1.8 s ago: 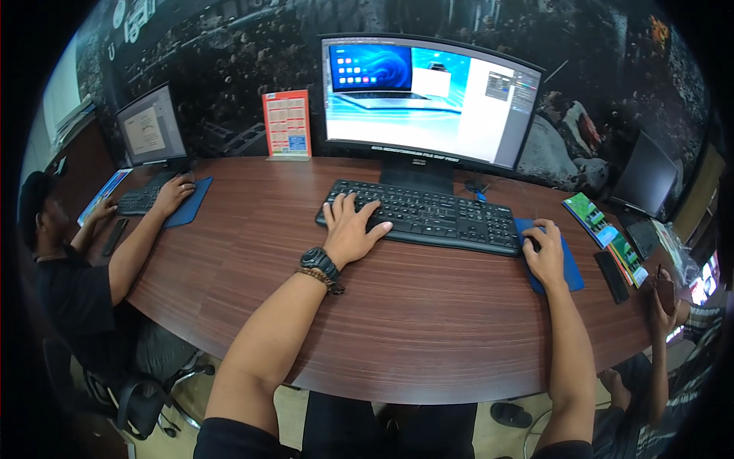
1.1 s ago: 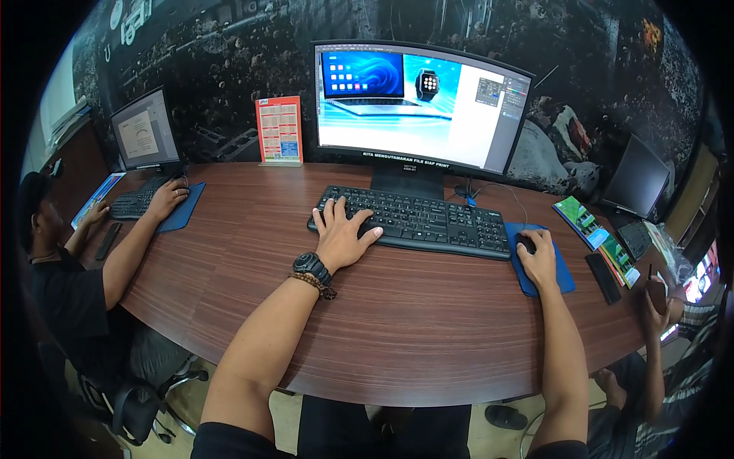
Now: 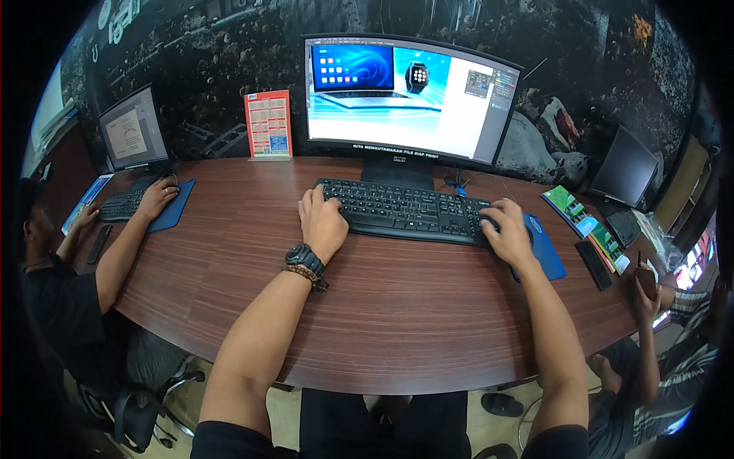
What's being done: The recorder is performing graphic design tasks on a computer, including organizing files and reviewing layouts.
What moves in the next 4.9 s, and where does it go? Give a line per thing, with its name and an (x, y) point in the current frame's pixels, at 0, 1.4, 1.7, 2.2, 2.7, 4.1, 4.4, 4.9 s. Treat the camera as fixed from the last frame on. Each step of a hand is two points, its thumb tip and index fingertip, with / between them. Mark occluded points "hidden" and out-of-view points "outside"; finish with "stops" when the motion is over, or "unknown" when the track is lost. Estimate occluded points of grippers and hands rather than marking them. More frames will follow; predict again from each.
right hand: (484, 223)/(485, 212) (512, 234)/(515, 222) stops

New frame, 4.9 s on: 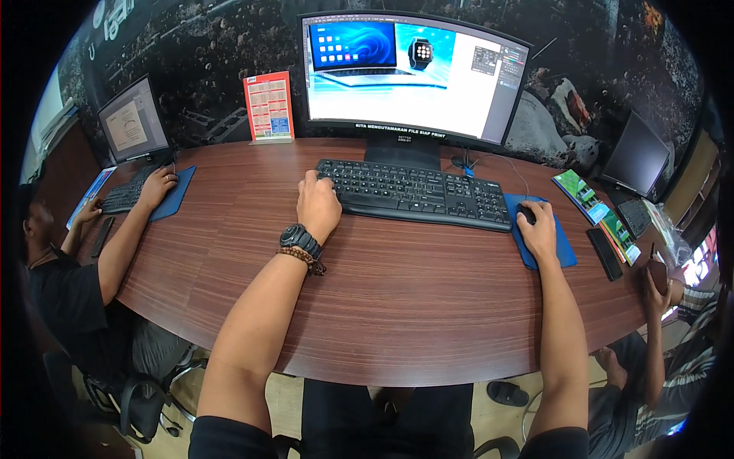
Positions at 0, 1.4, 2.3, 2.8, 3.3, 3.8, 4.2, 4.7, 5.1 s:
left hand: (329, 191)/(331, 186) (361, 197)/(340, 177) (360, 193)/(344, 183) (361, 193)/(346, 183) (365, 198)/(344, 177) (367, 197)/(346, 179) (364, 196)/(346, 180) (362, 196)/(346, 181) (376, 205)/(363, 182)

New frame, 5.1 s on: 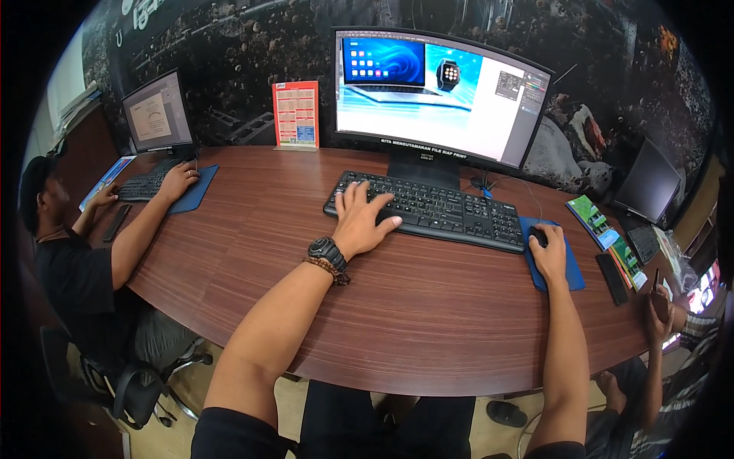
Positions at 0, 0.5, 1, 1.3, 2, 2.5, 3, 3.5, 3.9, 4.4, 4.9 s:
left hand: (396, 220)/(384, 196) (409, 233)/(400, 204) unknown

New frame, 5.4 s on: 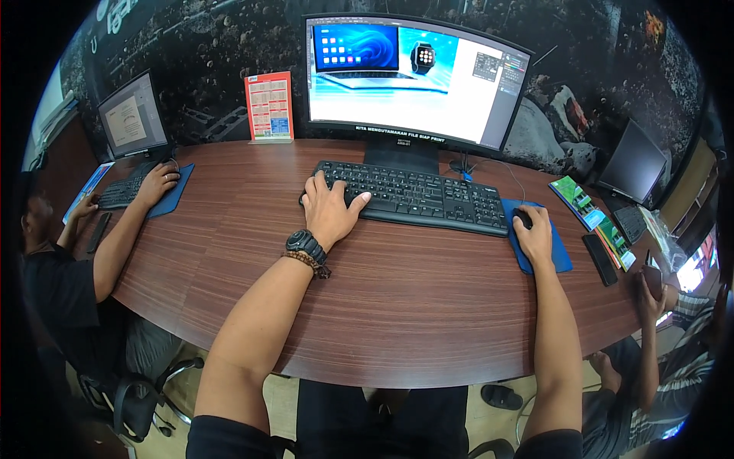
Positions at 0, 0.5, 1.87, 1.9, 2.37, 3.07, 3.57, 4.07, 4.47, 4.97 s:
left hand: (366, 198)/(341, 185) (367, 199)/(343, 181) (368, 199)/(345, 182) (367, 199)/(343, 182) (359, 193)/(338, 185) (331, 190)/(335, 178) (337, 189)/(335, 179) (339, 189)/(335, 178) (335, 190)/(334, 178) (329, 196)/(334, 178)

